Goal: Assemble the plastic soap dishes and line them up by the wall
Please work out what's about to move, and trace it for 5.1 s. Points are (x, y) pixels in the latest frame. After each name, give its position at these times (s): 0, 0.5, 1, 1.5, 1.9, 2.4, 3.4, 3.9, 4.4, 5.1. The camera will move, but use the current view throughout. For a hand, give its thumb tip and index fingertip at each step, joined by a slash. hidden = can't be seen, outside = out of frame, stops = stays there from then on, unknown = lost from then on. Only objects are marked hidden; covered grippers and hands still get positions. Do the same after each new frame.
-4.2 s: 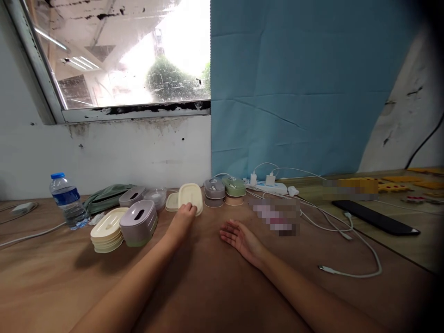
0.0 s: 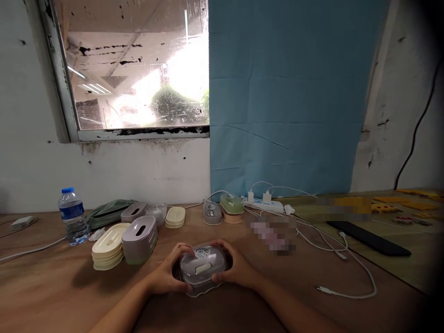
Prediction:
grey slotted soap dish tray: (203, 268) (202, 274) (202, 274) (199, 275) (199, 275) (201, 274) (204, 254) (202, 254) (197, 234) (193, 218)
clear lid with round sticker: (203, 259) (203, 249) (187, 248) (184, 245) (182, 241) (174, 240) (166, 239) stops
cream soap dish base: (203, 292) (202, 296) (202, 296) (199, 298) (199, 297) (201, 297) (203, 272) (199, 273) (192, 263) (183, 253)
left hand: (189, 291)/(193, 255) (189, 257)/(189, 248) (170, 246)/(164, 245) unknown
right hand: (215, 278)/(213, 244) (217, 251)/(218, 242) (219, 245)/(217, 244) (213, 268)/(212, 260) (217, 301)/(205, 267) (219, 300)/(207, 255) (215, 273)/(211, 246) (212, 274)/(211, 246) unknown

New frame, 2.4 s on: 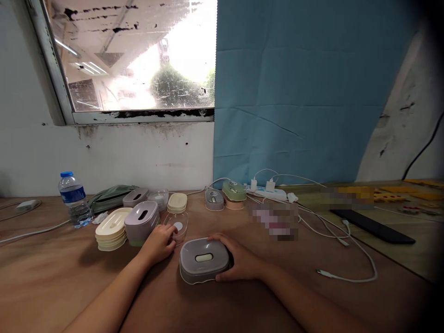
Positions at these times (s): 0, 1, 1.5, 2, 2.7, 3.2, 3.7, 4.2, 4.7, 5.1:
grey slotted soap dish tray: (204, 259) (208, 240) (207, 240) (201, 221) (197, 205) (195, 203) (195, 199) stops
cream soap dish base: (204, 280) (206, 257) (202, 258) (195, 248) (185, 238) (186, 237) (181, 234) (174, 217) (173, 219) (183, 190)
left hand: (172, 240)/(179, 237) (197, 257)/(192, 225) (191, 254)/(189, 224) (186, 253)/(184, 225) (180, 246)/(175, 224) (180, 245)/(174, 224) (173, 237)/(169, 218) (150, 220)/(166, 215) (150, 219)/(169, 216) (171, 240)/(176, 235)
right hand: (221, 283)/(209, 241) (217, 258)/(214, 232) (215, 259)/(214, 233) unknown

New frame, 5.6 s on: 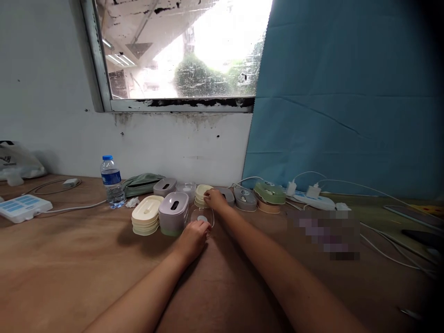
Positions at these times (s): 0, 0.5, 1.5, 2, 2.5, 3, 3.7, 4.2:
grey slotted soap dish tray: (245, 199) (245, 199) (263, 242) (261, 251) (262, 248) (263, 266) (253, 270) (256, 275)
clear lid with round sticker: (245, 194) (245, 194) (263, 234) (260, 243) (261, 239) (262, 258) (285, 222) (269, 230)
cream soap dish base: hidden hidden (257, 258) (254, 269) (255, 265) (259, 288) (253, 296) (256, 301)
left hand: (205, 233)/(212, 233) (206, 235)/(214, 232) (210, 238)/(216, 233) (202, 234)/(210, 224) (200, 234)/(208, 220) (238, 283)/(238, 239) (231, 293)/(231, 237) (234, 295)/(235, 246)
right hand: (203, 198)/(204, 194) (214, 198)/(211, 191) (265, 262)/(261, 235) (284, 277)/(263, 249) (288, 264)/(269, 244) (276, 289)/(263, 244) (300, 235)/(279, 220) (280, 222)/(268, 228)

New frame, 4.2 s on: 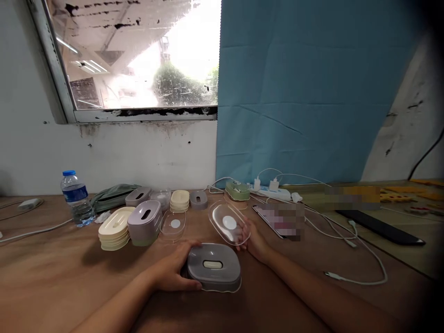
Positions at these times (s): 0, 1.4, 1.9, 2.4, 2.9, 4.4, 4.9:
grey slotted soap dish tray: (213, 266) (208, 266) (208, 266) (208, 266) (208, 267) (209, 243) (222, 198)
clear lid with round sticker: (230, 224) (176, 221) stops
cream soap dish base: (215, 290) (211, 290) (211, 291) (211, 291) (210, 292) (211, 265) (211, 266)
left hand: (196, 289)/(200, 244) (196, 295)/(204, 251) (195, 295)/(204, 252) (195, 294)/(204, 251) (192, 292)/(200, 248) (199, 275)/(192, 232) (197, 289)/(194, 232)
right hand: (239, 215)/(231, 222) (184, 227)/(184, 208) (185, 226)/(182, 217) (186, 228)/(181, 221) (188, 225)/(184, 214) (225, 250)/(217, 240) (228, 206)/(227, 205)

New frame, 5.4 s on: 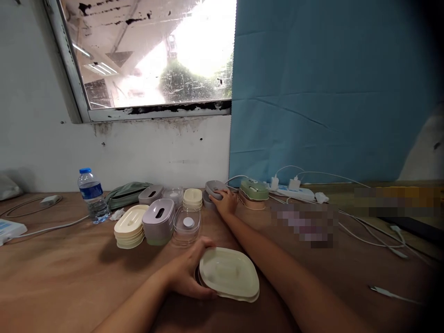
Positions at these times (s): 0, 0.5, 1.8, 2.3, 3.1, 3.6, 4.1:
cream soap dish base: (229, 274) (226, 273) (226, 264) (220, 260) (190, 191) stops
left hand: (212, 303)/(217, 250) (214, 303)/(219, 254) (214, 284)/(211, 252) (200, 263)/(207, 241) (194, 233)/(201, 232) (204, 240)/(203, 239) (203, 250)/(203, 253)
right hand: (212, 195)/(215, 191) (206, 198)/(212, 195) (236, 216)/(232, 219) (255, 274)/(241, 264) (191, 197)/(190, 193) (192, 200)/(193, 196) (192, 203)/(192, 198)

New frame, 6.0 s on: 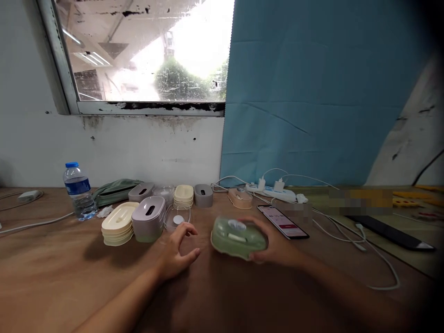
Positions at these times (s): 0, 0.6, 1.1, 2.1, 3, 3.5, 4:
green soap dish: (238, 239) (231, 272) (229, 273) (229, 273) (229, 273) (229, 272) (233, 258)
clear lid with round sticker: (238, 230) (242, 241) (249, 220) (180, 216) stops
left hand: (200, 251)/(199, 238) (211, 301)/(208, 239) (212, 244)/(224, 231) (180, 226)/(186, 228) (181, 227)/(186, 219) (207, 262)/(210, 239) (223, 279)/(212, 233)
right hand: (250, 254)/(239, 219) (260, 262)/(237, 234) (254, 208)/(248, 225) (254, 231)/(253, 237) (248, 253)/(247, 249) (251, 313)/(229, 244) (253, 287)/(237, 248)

